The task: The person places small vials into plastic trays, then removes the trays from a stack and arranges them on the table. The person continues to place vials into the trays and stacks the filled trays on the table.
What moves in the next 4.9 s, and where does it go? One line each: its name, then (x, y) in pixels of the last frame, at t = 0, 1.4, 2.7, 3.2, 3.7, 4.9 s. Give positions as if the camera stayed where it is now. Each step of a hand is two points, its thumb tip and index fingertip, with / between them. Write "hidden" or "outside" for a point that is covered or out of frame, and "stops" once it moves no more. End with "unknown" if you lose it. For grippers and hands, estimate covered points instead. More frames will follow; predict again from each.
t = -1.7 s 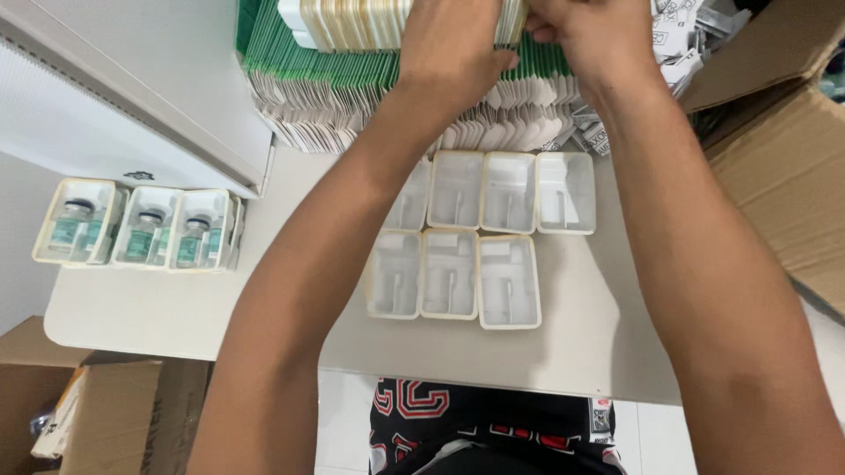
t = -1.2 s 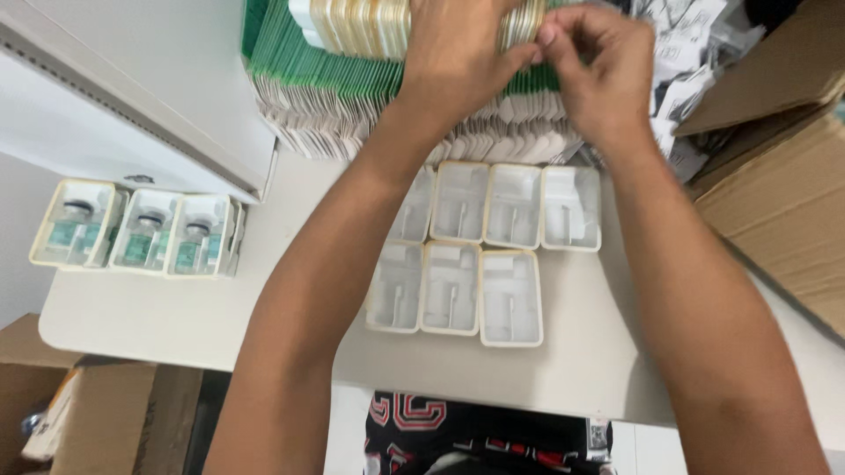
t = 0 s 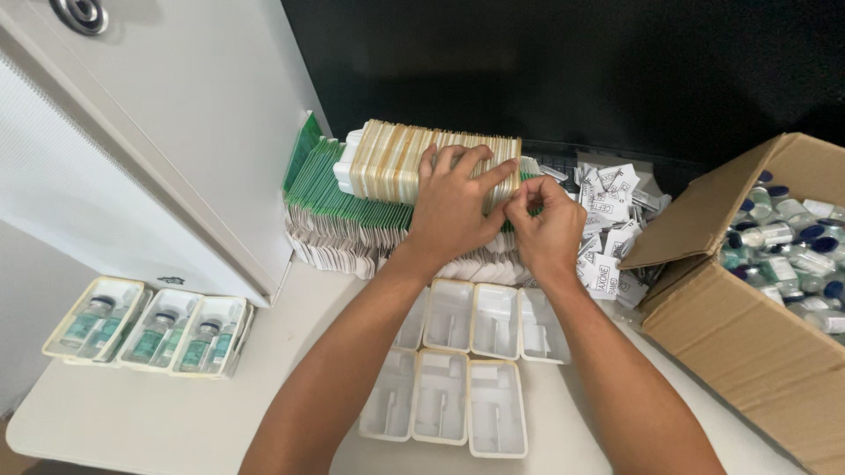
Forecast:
white plastic tray with yellowish rim: (515, 169) (591, 396) (572, 437) stops
left hand: (507, 202)/(514, 167) (526, 385)/(503, 279) (807, 436)/(831, 388) outside outside (748, 306)/(731, 290)
right hand: (517, 193)/(520, 194) (593, 455)/(600, 450) outside outside outside (828, 370)/(816, 340)

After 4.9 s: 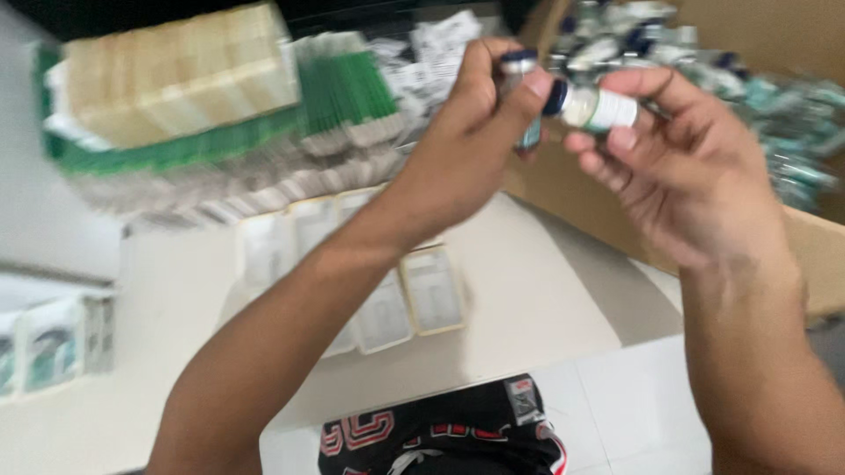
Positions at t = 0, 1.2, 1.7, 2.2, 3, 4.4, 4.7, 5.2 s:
glass vial with blue cap and green label: (520, 99) (381, 189) (379, 216) (380, 217) (348, 216) hidden (367, 232) (367, 232)
glass vial with blue cap and green label: (594, 108) (415, 198) (406, 230) (423, 209) (439, 204) (418, 224) stops
left hand: (541, 80)/(533, 67) (381, 194)/(364, 178) (382, 214)/(371, 199) (363, 207)/(376, 198) (350, 244)/(319, 182) (418, 223)/(418, 191) (607, 125)/(620, 98) (660, 118)/(676, 102)
right hand: (630, 126)/(620, 94) (392, 234)/(382, 174) (399, 255)/(375, 187) (413, 238)/(390, 177) (431, 230)/(417, 175) (463, 196)/(453, 198) (669, 125)/(652, 104) (697, 142)/(697, 129)

